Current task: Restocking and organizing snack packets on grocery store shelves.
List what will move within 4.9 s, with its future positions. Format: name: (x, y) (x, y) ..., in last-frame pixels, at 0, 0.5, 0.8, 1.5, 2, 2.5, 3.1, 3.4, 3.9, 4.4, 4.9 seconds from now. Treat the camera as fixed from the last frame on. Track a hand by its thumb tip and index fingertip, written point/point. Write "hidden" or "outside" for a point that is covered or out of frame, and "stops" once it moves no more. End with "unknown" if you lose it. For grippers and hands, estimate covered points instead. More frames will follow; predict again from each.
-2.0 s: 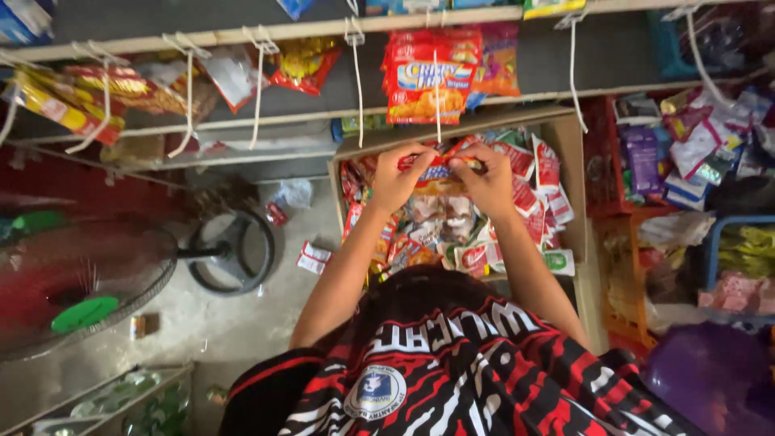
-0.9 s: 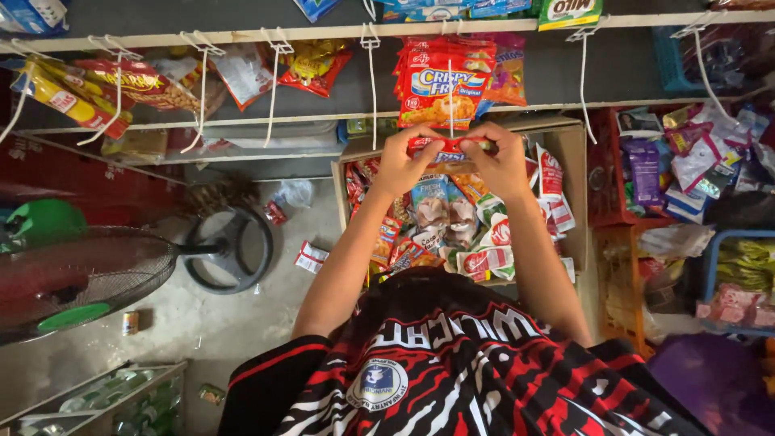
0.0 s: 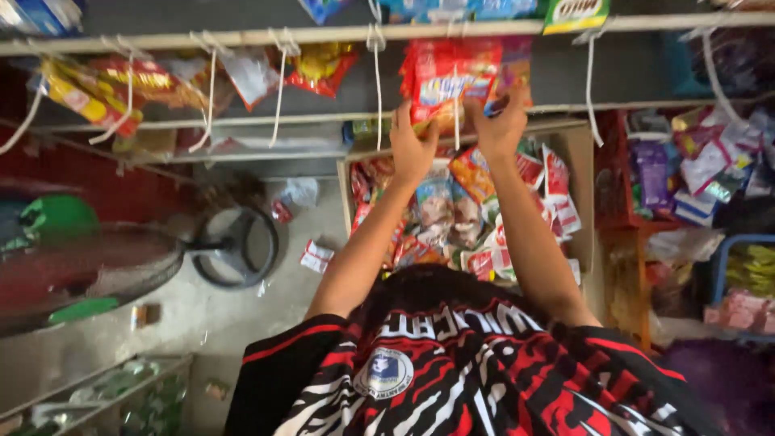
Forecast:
red-orange Crispy Fry packet: (381, 239) (370, 231) (364, 237) (365, 246) (421, 194) (463, 166) (466, 157) (463, 146) (439, 116) stops
red-orange Crispy Fry packet: (415, 252) (415, 252) (415, 252) (415, 252) (415, 252) (415, 252) (415, 252) (415, 252) (415, 252) (416, 260) (427, 215)
left hand: (436, 121)/(412, 108) (389, 256)/(388, 226) (393, 259)/(385, 230) (368, 244)/(340, 226) (413, 188)/(409, 179) (454, 147)/(452, 136) (457, 147)/(448, 148) (454, 127)/(447, 121) (434, 142)/(409, 133) (410, 250)/(402, 242) (417, 217)/(411, 213)
right hand: (470, 103)/(494, 103) (409, 258)/(403, 240) (395, 243)/(399, 226) (375, 244)/(380, 241) (444, 193)/(447, 182) (480, 147)/(480, 145) (476, 142)/(478, 139) (481, 129)/(482, 128) (468, 137)/(479, 149) (418, 253)/(421, 244) (444, 214)/(448, 210)

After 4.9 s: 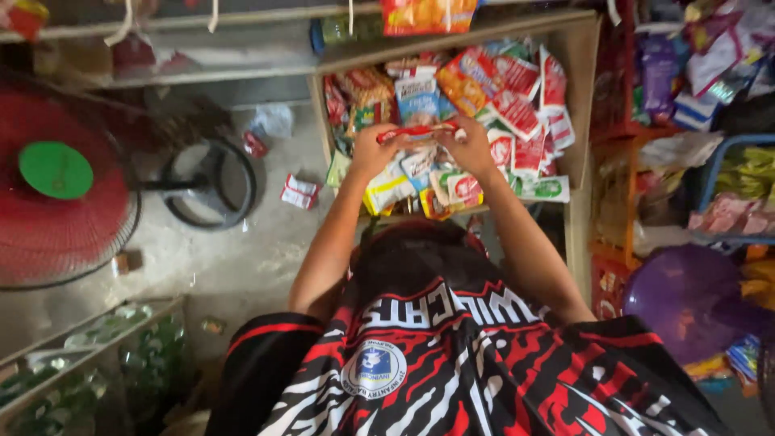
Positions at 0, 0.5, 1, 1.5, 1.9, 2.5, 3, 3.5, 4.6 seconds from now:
red-orange Crispy Fry packet: (418, 136) (449, 67) (447, 2) outside stops
red-orange Crispy Fry packet: (471, 80) (471, 80) (471, 80) (471, 80) (471, 80) (471, 80) (480, 47) (480, 54) (452, 62)
left hand: (406, 138)/(400, 133) (440, 48)/(437, 40) outside (421, 59)/(388, 26) (421, 171)/(417, 160) (421, 177)/(415, 168) (424, 171)/(418, 163) (418, 172)/(411, 166) (412, 167)/(407, 162)
right hand: (437, 134)/(441, 129) (465, 48)/(463, 48) (458, 1)/(457, 3) (461, 52)/(476, 57) (456, 159)/(459, 141) (504, 100)/(503, 91) (477, 108)/(476, 86) (480, 86)/(510, 82) (466, 97)/(464, 77)

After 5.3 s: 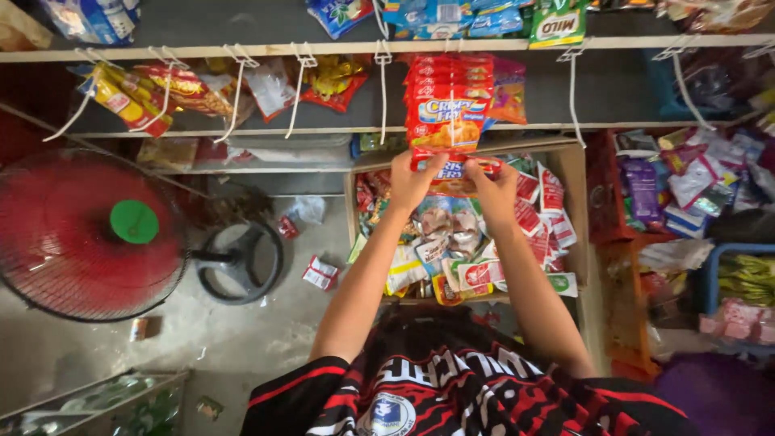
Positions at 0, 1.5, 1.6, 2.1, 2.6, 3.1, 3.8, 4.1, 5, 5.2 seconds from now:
red-orange Crispy Fry packet: (453, 173) (455, 125) stops
blue-white Coco Mama pouch: (434, 214) (422, 202) (421, 207) (389, 202) (344, 172) (355, 161) (413, 88) (387, 71) stops
left hand: (446, 157)/(444, 152) (426, 224)/(413, 212) (426, 228)/(419, 217) (397, 191)/(391, 187) (366, 158)/(367, 158) (382, 148)/(381, 150) (408, 83)/(403, 89) (408, 140)/(403, 133) (429, 194)/(425, 199) (409, 194)/(407, 189)
right hand: (469, 163)/(467, 162) (426, 210)/(441, 201) (428, 206)/(439, 204) (411, 202)/(411, 208) (393, 154)/(393, 145) (409, 150)/(403, 140) (434, 91)/(436, 87) (416, 156)/(423, 131) (435, 234)/(439, 217) (413, 243)/(420, 201)

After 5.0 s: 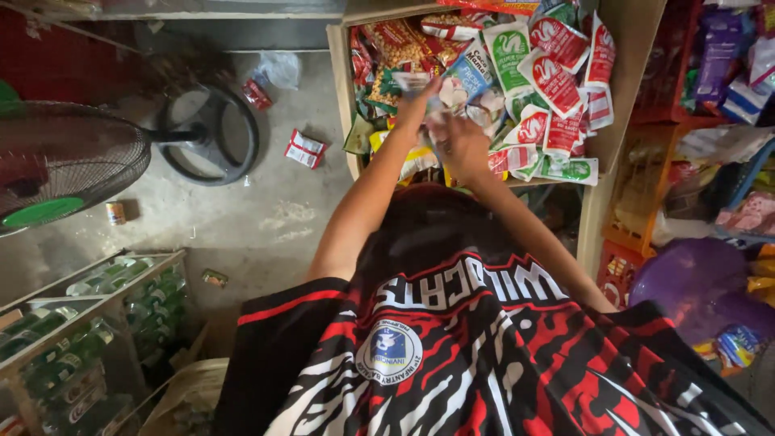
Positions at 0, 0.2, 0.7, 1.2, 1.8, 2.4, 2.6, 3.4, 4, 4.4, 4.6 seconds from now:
blue-white Coco Mama pouch: (415, 92) (406, 86) (411, 88) (412, 73) outside outside stops
blue-white Coco Mama pouch: hidden hidden hidden hidden hidden hidden (433, 124) (397, 112) (365, 101) (369, 109) (364, 93)
left hand: (437, 81)/(430, 86) (413, 80)/(410, 73) (418, 66)/(411, 56) (399, 31)/(397, 39) outside (443, 120)/(438, 106) (436, 138)/(421, 114) (414, 112)/(415, 110) (382, 81)/(358, 69) (377, 86)/(379, 77) (352, 62)/(354, 48)
right hand: (441, 136)/(449, 115) (416, 148)/(429, 96) (435, 49)/(430, 55) (433, 30)/(425, 34) outside (439, 92)/(458, 66) (446, 110)/(458, 93) (428, 86)/(475, 77) (367, 131)/(372, 99) (390, 66)/(387, 61) (388, 67)/(387, 66)

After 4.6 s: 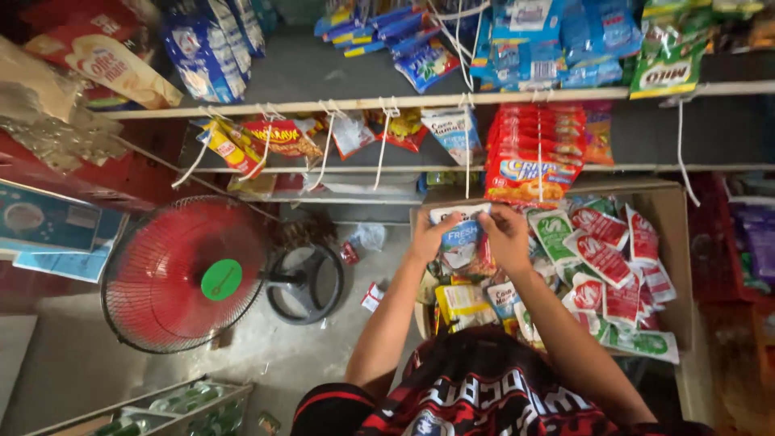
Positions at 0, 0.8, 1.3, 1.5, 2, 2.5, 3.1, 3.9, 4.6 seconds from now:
blue-white Coco Mama pouch: (460, 235) (451, 222) (451, 225) (451, 218) (461, 189) (454, 141) (449, 143) (440, 146) (440, 146)
blue-white Coco Mama pouch: (503, 299) (503, 299) (503, 299) (503, 299) (503, 299) (503, 299) (503, 299) (475, 270) (430, 221)
left hand: (454, 212)/(455, 203) (458, 208)/(458, 207) (454, 214)/(453, 215) (453, 205)/(451, 207) (462, 170)/(461, 168) (456, 129)/(454, 127) (486, 254)/(480, 246) (499, 233)/(492, 241) (446, 209)/(445, 208)
right hand: (481, 215)/(480, 215) (474, 210)/(471, 199) (469, 214)/(467, 205) (470, 211)/(467, 201) (477, 184)/(483, 166) (458, 167)/(472, 134) (495, 258)/(500, 242) (489, 280)/(475, 282) (471, 209)/(477, 199)

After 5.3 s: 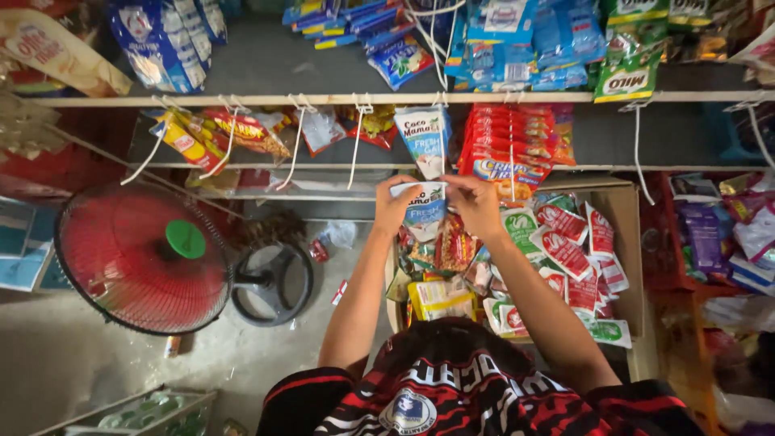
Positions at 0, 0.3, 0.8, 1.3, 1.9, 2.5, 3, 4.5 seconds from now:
blue-white Coco Mama pouch: (421, 208) (424, 168) (423, 165) (423, 165) (423, 165) (423, 165) (423, 165) hidden
blue-white Coco Mama pouch: hidden hidden hidden (482, 265) (466, 263) (436, 247) (421, 226) (410, 177)
left hand: (421, 189)/(420, 188) (422, 140)/(417, 139) (423, 187)/(426, 193) (455, 266)/(451, 268) (454, 252)/(452, 254) (442, 243)/(439, 233) (420, 214)/(418, 210) (442, 222)/(437, 232)
right hand: (444, 190)/(439, 179) (446, 145)/(449, 150) (447, 206)/(445, 177) (493, 267)/(490, 249) (475, 257)/(476, 243) (447, 246)/(452, 227) (442, 205)/(441, 198) (459, 244)/(465, 230)

